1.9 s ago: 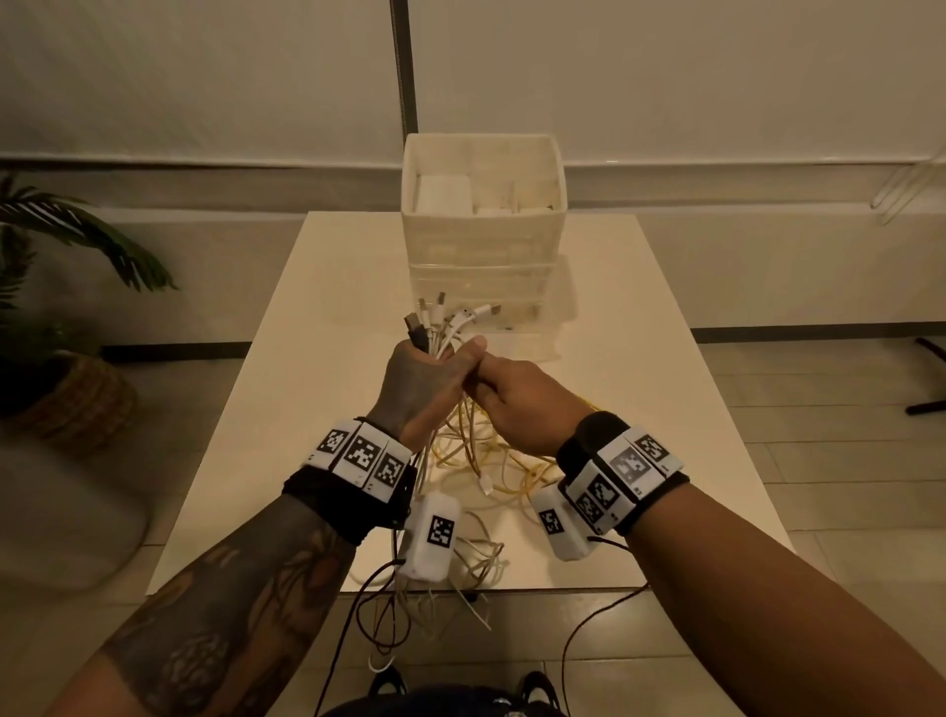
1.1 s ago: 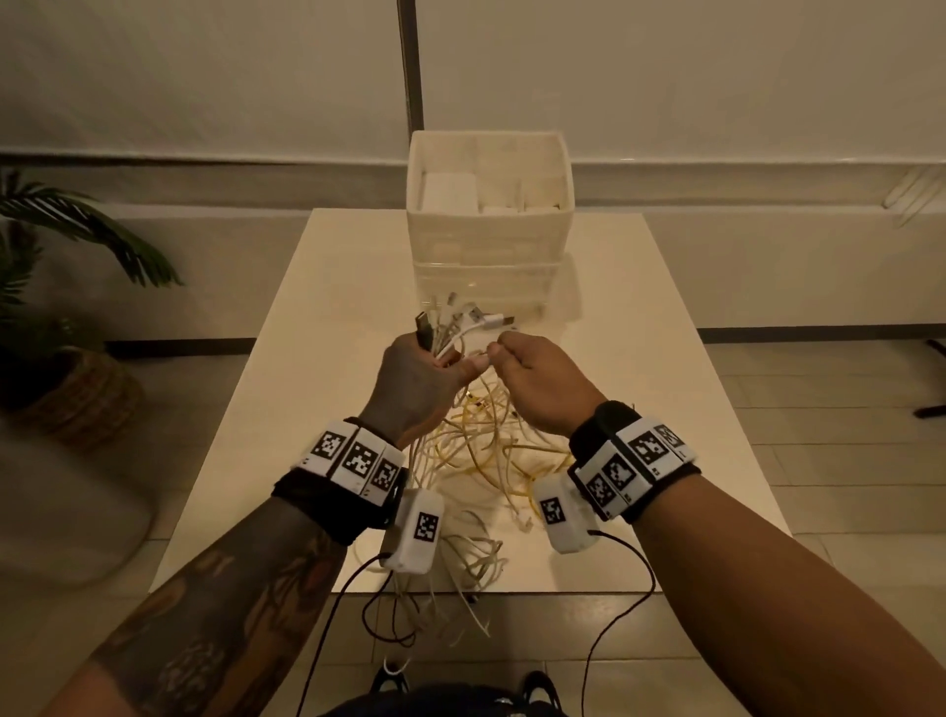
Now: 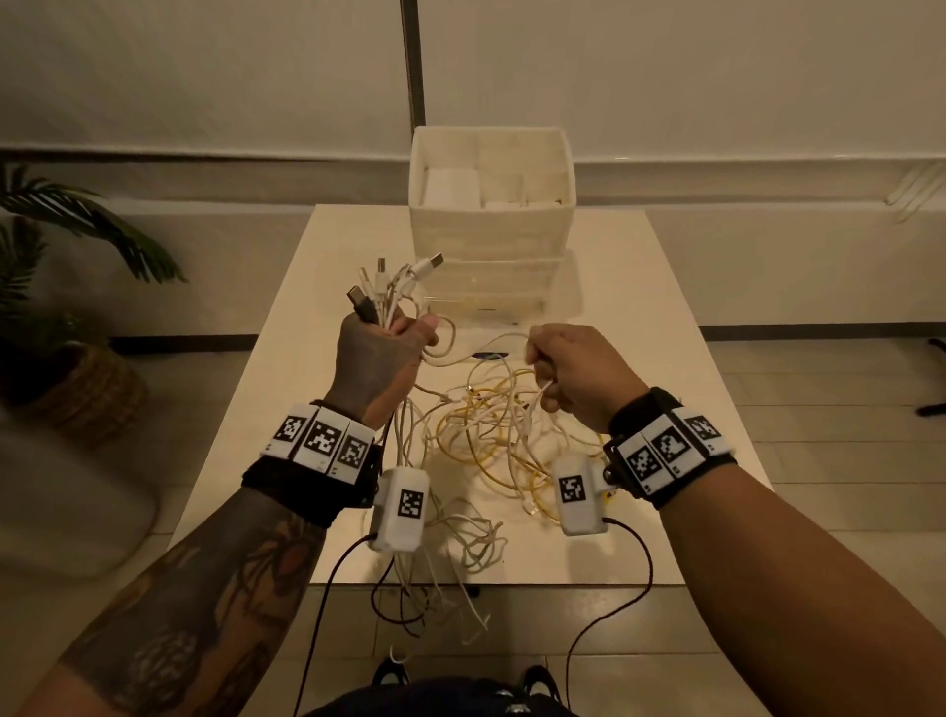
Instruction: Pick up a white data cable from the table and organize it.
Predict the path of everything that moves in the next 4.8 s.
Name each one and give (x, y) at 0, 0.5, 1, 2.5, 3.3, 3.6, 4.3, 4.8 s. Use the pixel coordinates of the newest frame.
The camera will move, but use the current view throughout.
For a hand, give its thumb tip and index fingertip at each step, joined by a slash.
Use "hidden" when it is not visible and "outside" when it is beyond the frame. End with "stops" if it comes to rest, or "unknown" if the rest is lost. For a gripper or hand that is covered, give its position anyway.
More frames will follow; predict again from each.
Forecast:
bundle of white and black cables: (384, 303) (407, 312) (394, 314) (365, 343) (358, 315) (403, 313) (396, 313) (374, 302)
white data cable: (495, 340) (434, 383) (426, 423) hidden hidden hidden hidden hidden
white data cable: hidden hidden hidden (467, 397) (499, 337) (480, 351) (446, 382) (447, 380)
left hand: (433, 309)/(423, 333) (452, 329)/(437, 345) (430, 308)/(435, 331) (389, 333)/(385, 372) (380, 300)/(401, 350) (423, 303)/(446, 315) (413, 290)/(434, 362) (397, 285)/(416, 327)
right hand: (530, 336)/(529, 364) (422, 390)/(431, 404) (430, 433)/(439, 449) (465, 392)/(462, 389) (498, 285)/(489, 297) (475, 305)/(464, 309) (449, 383)/(443, 380) (452, 382)/(458, 395)

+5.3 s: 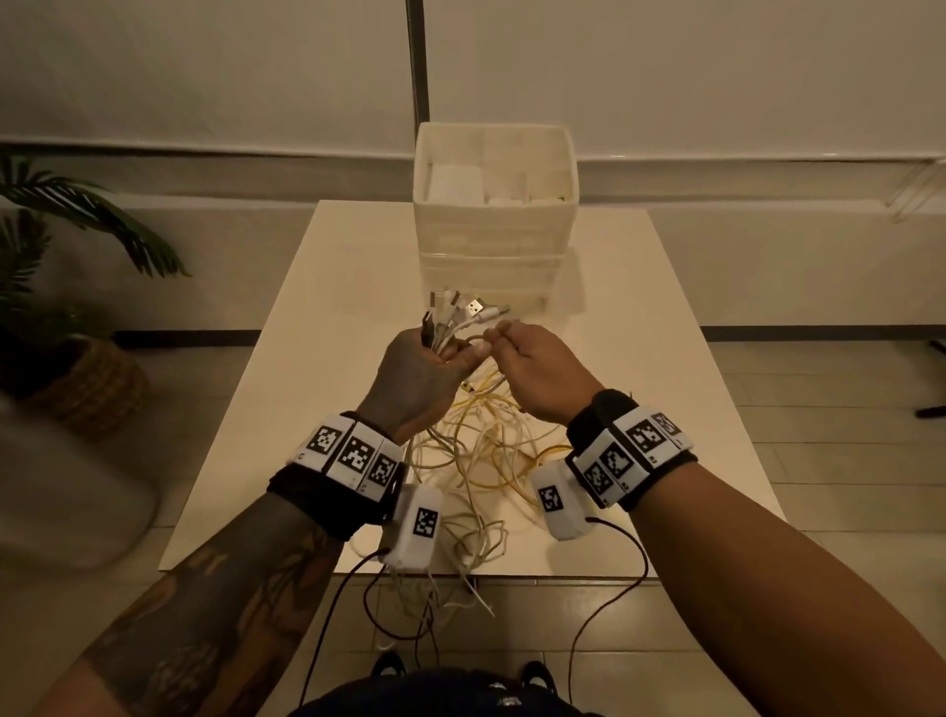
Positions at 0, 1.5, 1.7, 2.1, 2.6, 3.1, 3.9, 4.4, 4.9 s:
bundle of white and black cables: (445, 328) (440, 316) (396, 307) (392, 313) (428, 307) (408, 291) (387, 284) (324, 278) (347, 271)
white data cable: (485, 340) (473, 330) (464, 341) (473, 327) (500, 291) (455, 359) (473, 309) (472, 236) (489, 340)
left hand: (484, 340)/(475, 354) (488, 348)/(474, 324) (454, 333)/(442, 326) (447, 333)/(434, 331) (485, 331)/(462, 328) (460, 307)/(432, 328) (437, 290)/(436, 303) (349, 262)/(348, 279) (373, 256)/(380, 286)
right hand: (487, 330)/(482, 357) (473, 319)/(461, 319) (481, 358)/(476, 372) (503, 314)/(525, 341) (483, 285)/(479, 325) (467, 344)/(454, 351) (493, 312)/(487, 333) (534, 313)/(532, 345) (440, 493)/(468, 511)

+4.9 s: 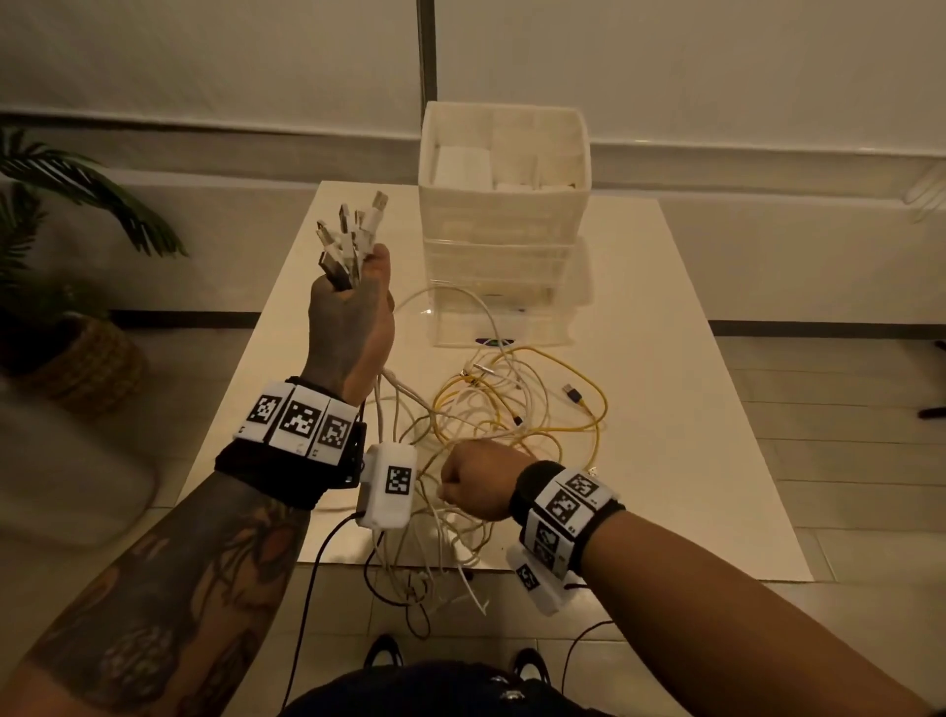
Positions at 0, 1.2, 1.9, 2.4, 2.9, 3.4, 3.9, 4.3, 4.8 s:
bundle of white and black cables: (349, 257) (328, 253) (357, 270) (374, 283) (424, 285) (382, 273) (407, 277) (424, 293) (440, 306)
white data cable: (495, 333) (439, 510) hidden hidden hidden hidden hidden hidden hidden
white data cable: hidden hidden (489, 389) (514, 343) (462, 321) (454, 337) (454, 349) (473, 327) (490, 328)
left hand: (377, 242)/(384, 274) (357, 242)/(361, 276) (389, 265)/(385, 289) (399, 276)/(413, 324) (455, 280)/(464, 307) (413, 269)/(439, 316) (444, 279)/(441, 299) (474, 322)/(454, 314) (487, 338)/(478, 328)
right hand: (441, 487)/(469, 507) (423, 476)/(434, 491) (503, 383)/(502, 358) (521, 334)/(519, 348) (466, 305)/(464, 313) (460, 343)/(464, 361) (471, 340)/(488, 354) (478, 328)/(490, 344) (498, 276)/(486, 310)

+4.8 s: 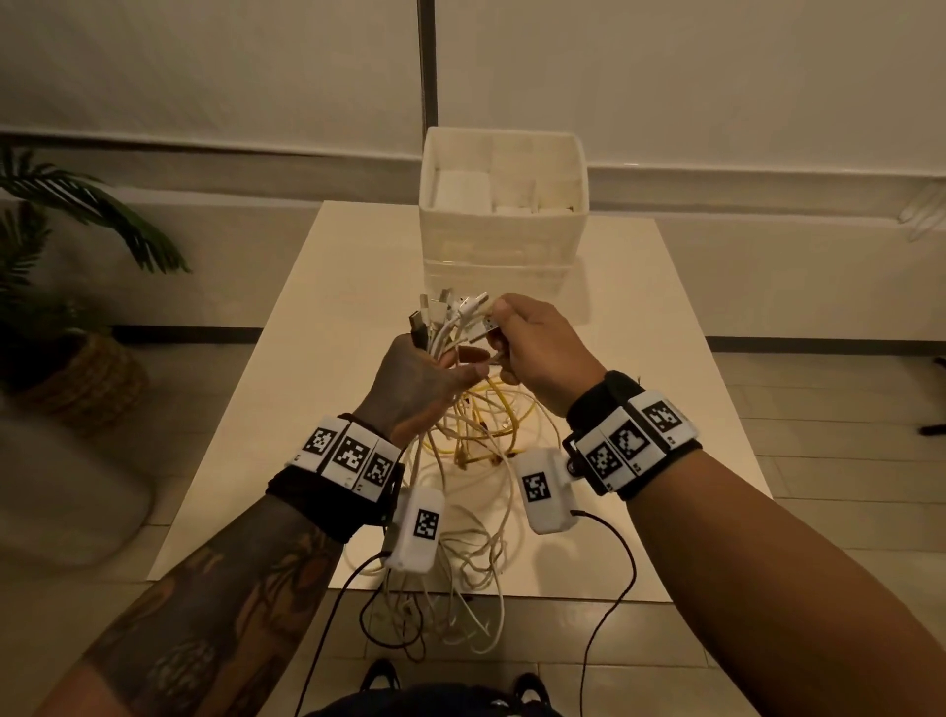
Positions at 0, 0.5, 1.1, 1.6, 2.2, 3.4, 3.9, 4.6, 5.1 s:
bundle of white and black cables: (439, 330) (410, 314) (415, 320) (406, 322) (457, 335) (379, 297) (397, 310) (422, 311) (426, 331)
white data cable: (489, 352) (471, 320) (491, 368) (501, 353) (509, 362) (485, 336) (491, 335) (500, 350) (488, 357)
left hand: (486, 362)/(477, 352) (463, 339)/(459, 332) (448, 341)/(445, 345) (435, 350)/(433, 353) (496, 380)/(484, 343) (436, 315)/(422, 311) (444, 318)/(422, 315) (470, 329)/(457, 313) (458, 351)/(444, 342)
right hand: (497, 301)/(485, 334) (474, 359)/(466, 369) (514, 363)/(509, 374) (493, 340)/(522, 362) (474, 354)/(483, 331) (484, 385)/(489, 386) (508, 331)/(519, 358) (479, 378)/(478, 379) (498, 342)/(508, 356)

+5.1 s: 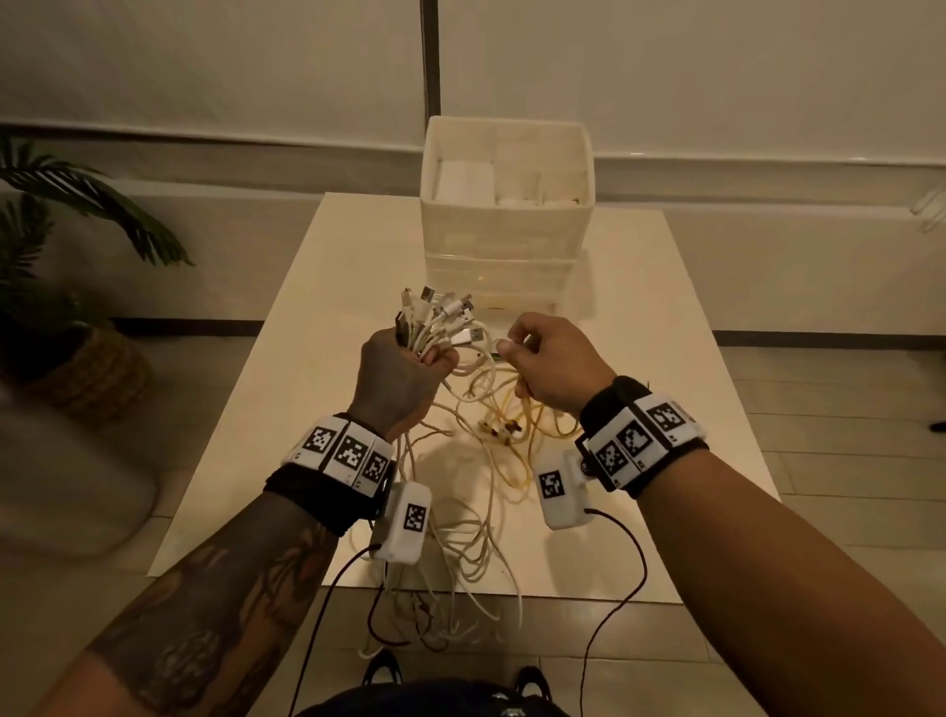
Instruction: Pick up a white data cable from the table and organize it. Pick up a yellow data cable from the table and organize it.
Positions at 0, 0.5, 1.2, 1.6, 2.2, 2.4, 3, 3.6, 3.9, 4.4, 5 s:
bundle of white and black cables: (426, 328) (447, 326) (460, 319) (417, 302) (389, 286) (379, 283) (371, 280) (401, 325) (394, 321) (409, 306) (431, 318)
white data cable: (489, 355) (493, 362) (515, 365) (503, 315) (446, 443) (430, 456) (460, 434) hidden hidden hidden hidden
yellow data cable: (510, 426) (510, 426) (510, 426) (510, 426) (510, 426) (510, 426) (510, 426) (486, 425) (484, 421) (498, 434) (508, 429)
left hand: (459, 348)/(445, 339) (490, 352)/(467, 335) (512, 358)/(495, 328) (465, 330)/(445, 307) (418, 307)/(442, 292) (399, 315)/(407, 297) (405, 284)/(403, 306) (432, 340)/(419, 363) (425, 326)/(423, 355) (438, 295)/(456, 326) (475, 347)/(460, 335)
right hand: (499, 339)/(510, 353) (492, 359)/(487, 366) (500, 325)/(498, 327) (529, 341)/(523, 331) (444, 553)/(460, 552) (432, 498)/(426, 502) (500, 500)/(527, 512) (459, 420)/(429, 410) (487, 374)/(495, 382) (445, 357)/(433, 358) (484, 344)/(501, 360)

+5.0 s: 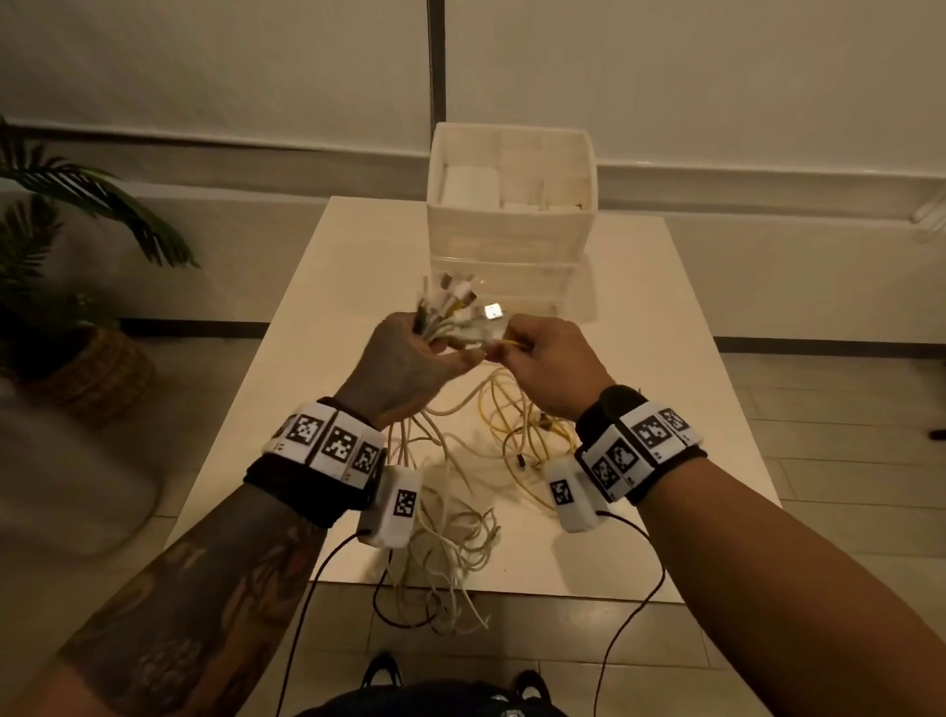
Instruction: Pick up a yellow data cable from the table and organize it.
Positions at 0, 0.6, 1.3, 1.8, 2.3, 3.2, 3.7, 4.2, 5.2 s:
bundle of white and black cables: (439, 316) (409, 318) (416, 304) (401, 304) (460, 321) (434, 318) (454, 323) (424, 299) (379, 285)
yellow data cable: (517, 418) (527, 422) (486, 433) (509, 428) (499, 443) (515, 440) (490, 433) (502, 430) (497, 420)
left hand: (481, 346)/(467, 334) (449, 327)/(442, 335) (463, 320)/(463, 326) (454, 330)/(427, 333) (509, 376)/(498, 328) (470, 352)/(455, 338) (503, 360)/(488, 336) (484, 329)/(460, 304) (417, 281)/(411, 293)
right hand: (489, 343)/(506, 359) (536, 315)/(533, 341) (454, 394)/(455, 392) (521, 345)/(536, 375) (487, 337)/(474, 355) (523, 337)/(523, 368) (489, 335)/(480, 345) (500, 372)/(501, 391) (434, 551)/(458, 557)

